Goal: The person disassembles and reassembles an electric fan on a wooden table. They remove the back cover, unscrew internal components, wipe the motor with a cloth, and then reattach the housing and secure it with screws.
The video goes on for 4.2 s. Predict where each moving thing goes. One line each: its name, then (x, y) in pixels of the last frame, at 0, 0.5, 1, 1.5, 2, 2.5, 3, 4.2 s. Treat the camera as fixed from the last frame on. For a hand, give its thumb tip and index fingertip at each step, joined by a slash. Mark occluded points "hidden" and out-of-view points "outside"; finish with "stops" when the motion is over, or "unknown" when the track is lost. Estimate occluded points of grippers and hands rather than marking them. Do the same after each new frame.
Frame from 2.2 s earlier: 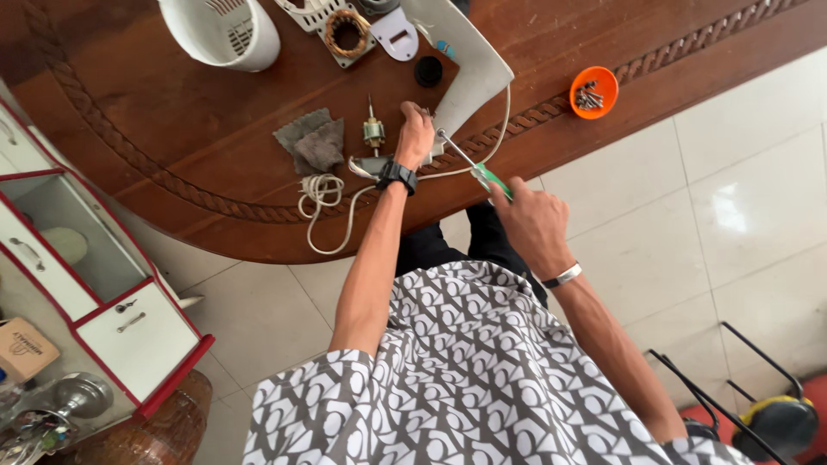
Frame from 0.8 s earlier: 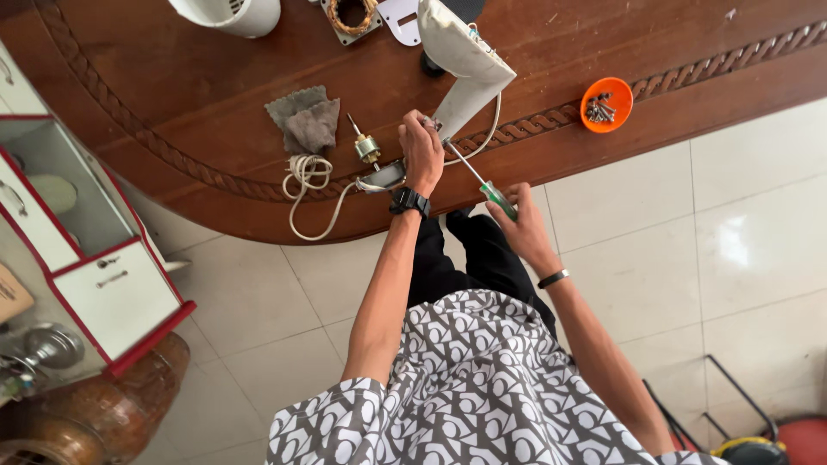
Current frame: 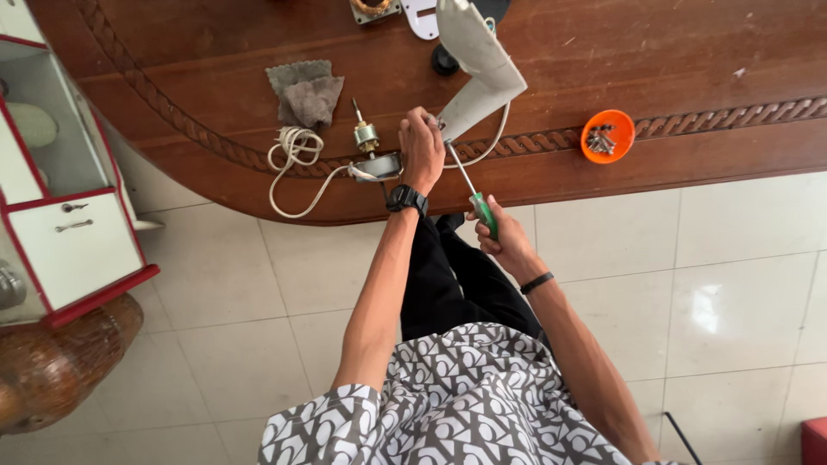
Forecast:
right hand: (492, 198)/(472, 217) (493, 196)/(473, 215) (491, 198)/(479, 209) (490, 193)/(480, 209) (489, 193)/(487, 204) (484, 197)/(495, 204) stops

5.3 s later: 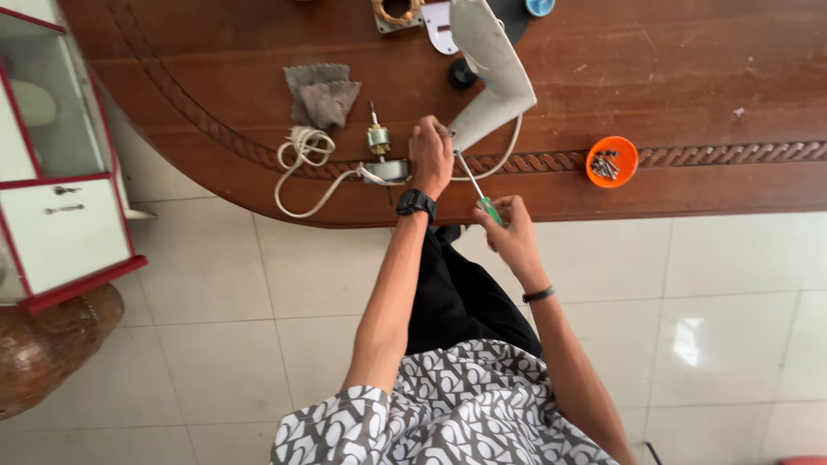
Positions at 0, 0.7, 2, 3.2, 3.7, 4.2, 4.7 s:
green-handled screwdriver: (483, 200) (482, 206) (472, 220) (475, 223) (484, 231) (568, 139) (561, 132)
white plastic fan stand: (500, 90) (497, 88) (495, 105) (490, 124) (492, 132) (491, 124) (503, 135)
right hand: (485, 207)/(493, 209) (482, 210)/(485, 217) (470, 225)/(475, 234) (475, 230)/(479, 240) (482, 236)/(487, 243) (520, 149)/(534, 134) (524, 141)/(524, 139)

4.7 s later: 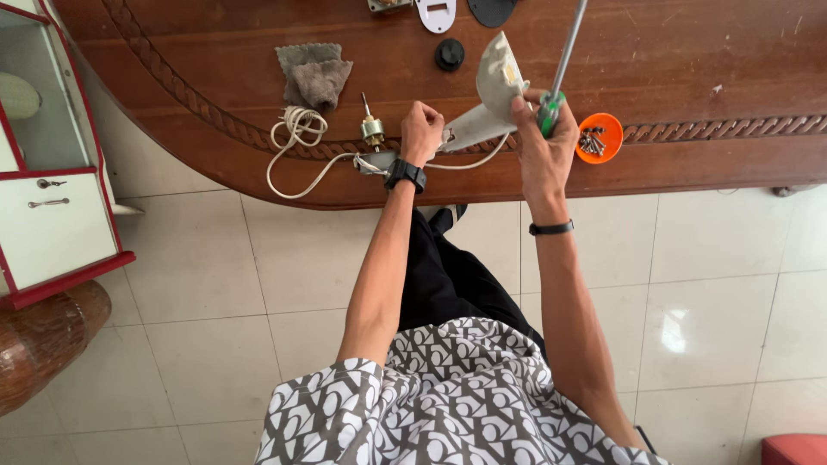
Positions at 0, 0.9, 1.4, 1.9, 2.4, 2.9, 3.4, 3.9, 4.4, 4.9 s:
green-handled screwdriver: (554, 93) (556, 94) (556, 95) (554, 91) (560, 88) (557, 85) (543, 69) (504, 210) (486, 205) (484, 204)
left hand: (440, 112)/(432, 115) (443, 122)/(445, 121) (443, 125)/(445, 122) (445, 122)/(446, 119) (453, 121)/(451, 122) (451, 161)/(458, 122) (446, 157)/(456, 118) (453, 159)/(458, 117) stops
right hand: (518, 103)/(519, 103) (517, 103)/(519, 103) (518, 102)/(521, 101) (518, 100)/(520, 99) (521, 97)/(523, 96) (520, 92)/(520, 92) (516, 79)/(522, 67) (504, 221)/(516, 214) (485, 215)/(497, 211) (484, 214)/(496, 210)

